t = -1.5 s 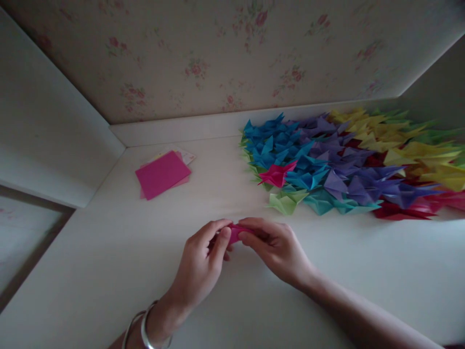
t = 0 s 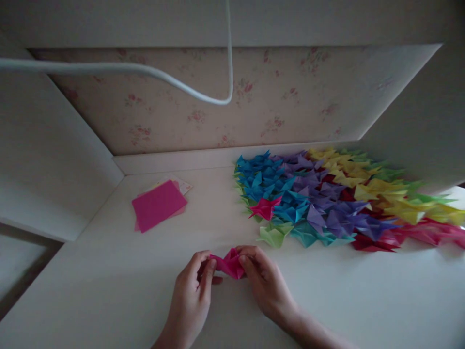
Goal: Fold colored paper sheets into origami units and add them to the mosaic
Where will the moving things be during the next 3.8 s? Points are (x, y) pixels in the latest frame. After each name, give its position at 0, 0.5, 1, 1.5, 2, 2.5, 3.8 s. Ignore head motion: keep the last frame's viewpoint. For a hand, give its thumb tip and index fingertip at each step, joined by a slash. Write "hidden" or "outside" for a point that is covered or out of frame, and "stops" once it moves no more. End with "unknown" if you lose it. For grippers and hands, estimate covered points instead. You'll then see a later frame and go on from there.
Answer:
pink folded origami unit: (231, 264) (234, 254) (265, 236) (273, 222) (273, 225) (273, 226) (275, 223)
left hand: (215, 260)/(218, 262) (219, 254)/(218, 254) (242, 242)/(245, 242) (256, 224)/(257, 227) (258, 230)/(258, 224) (257, 234)/(259, 227) (263, 230)/(265, 221)
right hand: (242, 254)/(235, 259) (255, 243)/(251, 244) (291, 233)/(287, 232) (294, 221)/(290, 219) (294, 228)/(288, 222) (296, 233)/(290, 225) (296, 226)/(291, 221)

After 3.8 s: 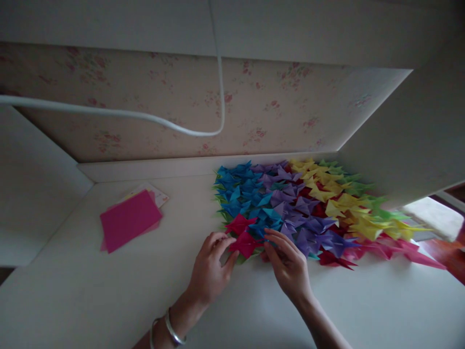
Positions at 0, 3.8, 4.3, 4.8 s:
pink square paper sheet: (131, 220) (201, 282) (204, 290) (204, 286)
right hand: (267, 246)/(263, 240) (221, 318)/(219, 279) (220, 304)/(216, 289) (232, 288)/(229, 296)

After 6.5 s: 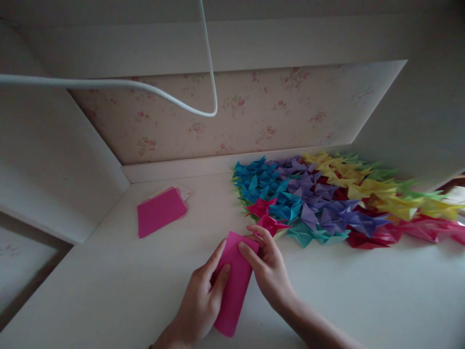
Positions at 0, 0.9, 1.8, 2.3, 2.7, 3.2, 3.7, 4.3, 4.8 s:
pink square paper sheet: (235, 281) (237, 282) (235, 280) (230, 277) (230, 280) (227, 276) (226, 274) (221, 271) (211, 260)
left hand: (227, 264)/(227, 240) (226, 268)/(226, 242) (223, 267)/(226, 242) (219, 262)/(220, 240) (218, 263)/(219, 241) (215, 261)/(215, 238) (212, 259)/(211, 237) (206, 256)/(203, 234) (198, 250)/(193, 230)
right hand: (241, 242)/(247, 230) (241, 242)/(246, 233) (247, 233)/(245, 235) (244, 233)/(240, 243) (247, 237)/(245, 255) (238, 241)/(239, 262) (230, 253)/(234, 275) (221, 268)/(232, 293) (210, 295)/(211, 319)

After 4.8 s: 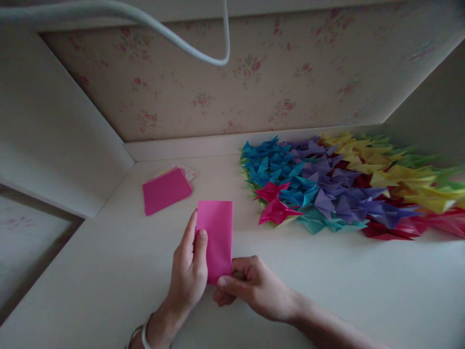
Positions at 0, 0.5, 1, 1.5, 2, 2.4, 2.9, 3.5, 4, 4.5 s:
pink square paper sheet: (217, 241) (228, 252) (231, 255) (228, 249) (229, 232) (231, 259) (230, 267) (229, 261) stops
left hand: (203, 231)/(198, 211) (217, 239)/(214, 216) (219, 240)/(215, 215) (205, 237)/(214, 232) (226, 248)/(226, 263) (221, 241)/(223, 230) (224, 242)/(227, 231) (220, 238)/(221, 235) stops
right hand: (215, 276)/(216, 295) (233, 242)/(242, 267) (261, 224)/(252, 219) (244, 251)/(231, 245) (245, 242)/(240, 260) (240, 244)/(247, 263) (236, 252)/(241, 261) (241, 240)/(240, 245) (243, 235)/(239, 246) (244, 235)/(236, 234)

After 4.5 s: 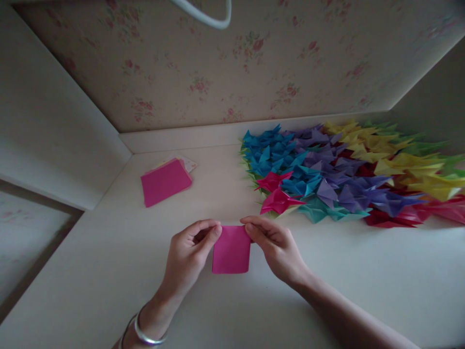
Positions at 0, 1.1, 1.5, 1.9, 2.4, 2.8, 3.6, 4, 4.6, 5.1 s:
pink square paper sheet: (232, 249) (235, 249) (237, 250) (237, 253) (238, 252) (236, 246) (234, 247) (231, 244) (222, 237) (226, 263)
left hand: (220, 228)/(221, 225) (226, 232)/(229, 229) (227, 237)/(232, 231) (226, 233)/(228, 229) (223, 230)/(228, 227) (219, 224)/(226, 228) (218, 228)/(217, 249) (215, 226)/(217, 246) (207, 221)/(211, 229) (222, 236)/(226, 237)
right hand: (246, 225)/(238, 224) (244, 222)/(247, 241) (238, 229)/(239, 239) (244, 224)/(250, 245) (245, 222)/(254, 243) (245, 224)/(248, 244) (242, 226)/(244, 246) (238, 228)/(240, 249) (234, 235)/(234, 252) (232, 248)/(238, 268)

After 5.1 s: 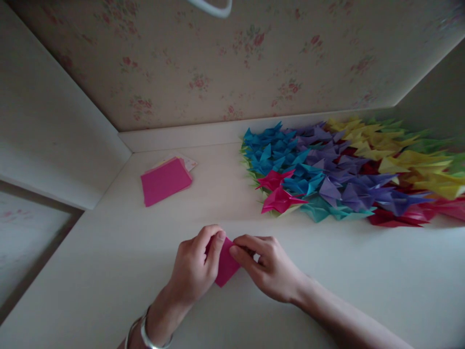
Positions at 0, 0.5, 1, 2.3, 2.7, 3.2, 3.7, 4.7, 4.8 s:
pink square paper sheet: (227, 263) (233, 269) (222, 256) (234, 236) (222, 221) (222, 212) (223, 216) stops
left hand: (222, 235)/(226, 236) (225, 235)/(226, 245) (210, 223)/(211, 237) (223, 231)/(220, 240) (209, 223)/(196, 221) (226, 237)/(228, 231) (224, 232)/(218, 217) (225, 230)/(218, 209) (225, 230)/(220, 212)
right hand: (232, 248)/(239, 267) (235, 243)/(235, 262) (242, 229)/(245, 248) (257, 218)/(251, 224) (241, 259)/(230, 243) (247, 232)/(247, 241) (246, 227)/(247, 239) (247, 225)/(246, 224) (247, 226)/(245, 225)

